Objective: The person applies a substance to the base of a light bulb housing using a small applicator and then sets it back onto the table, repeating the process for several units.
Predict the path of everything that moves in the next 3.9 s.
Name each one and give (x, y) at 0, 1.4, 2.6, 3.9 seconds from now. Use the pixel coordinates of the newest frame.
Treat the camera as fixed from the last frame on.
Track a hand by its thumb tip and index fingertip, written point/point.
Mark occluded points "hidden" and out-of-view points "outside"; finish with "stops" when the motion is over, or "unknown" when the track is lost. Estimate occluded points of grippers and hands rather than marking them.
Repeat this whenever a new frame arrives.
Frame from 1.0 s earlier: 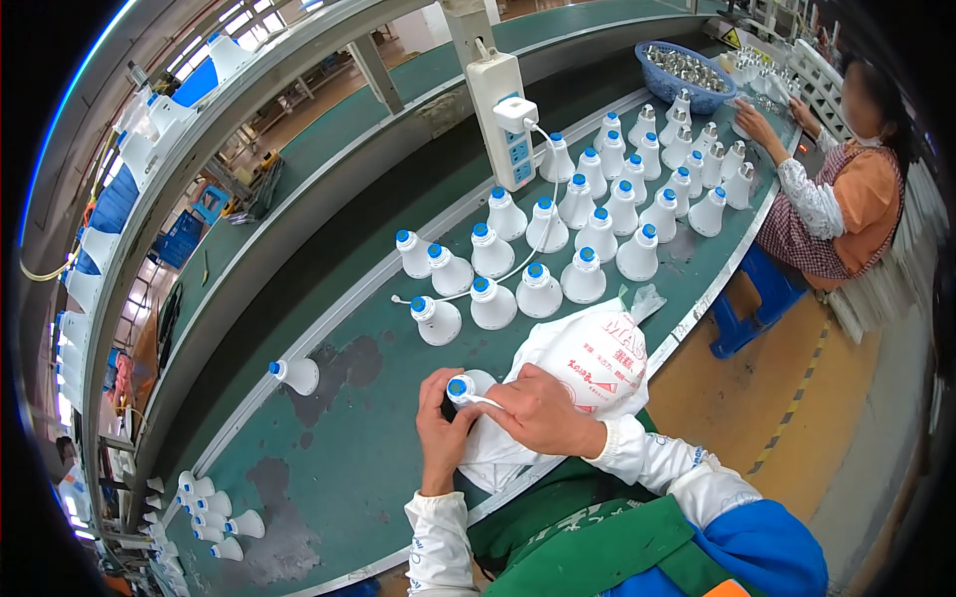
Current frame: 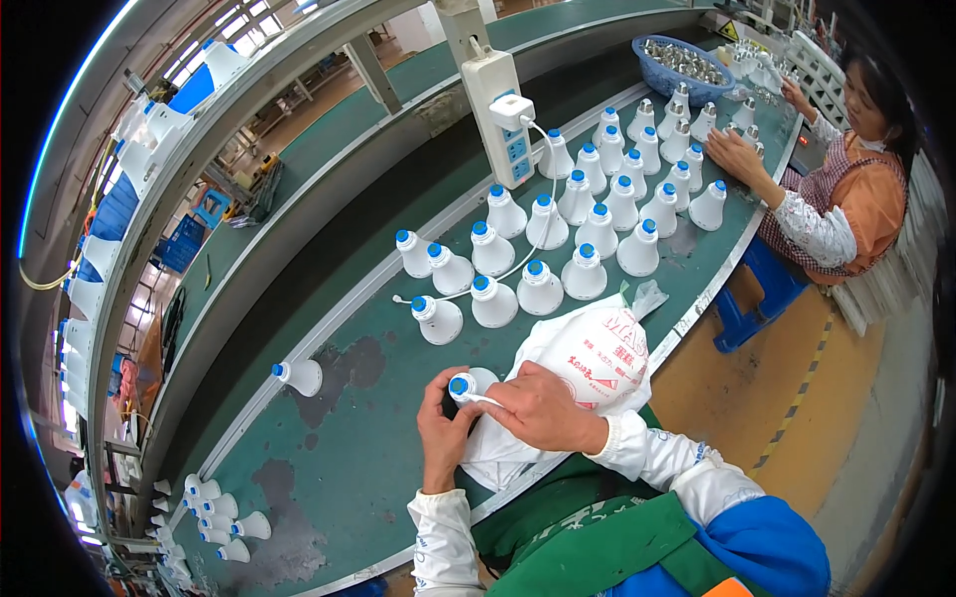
white bulb housing with blue cap: (471, 387) (468, 386) (470, 384) (355, 285)
left hand: (481, 403)/(461, 373) (482, 402)/(455, 370) (483, 402)/(456, 368) (355, 298)/(325, 274)

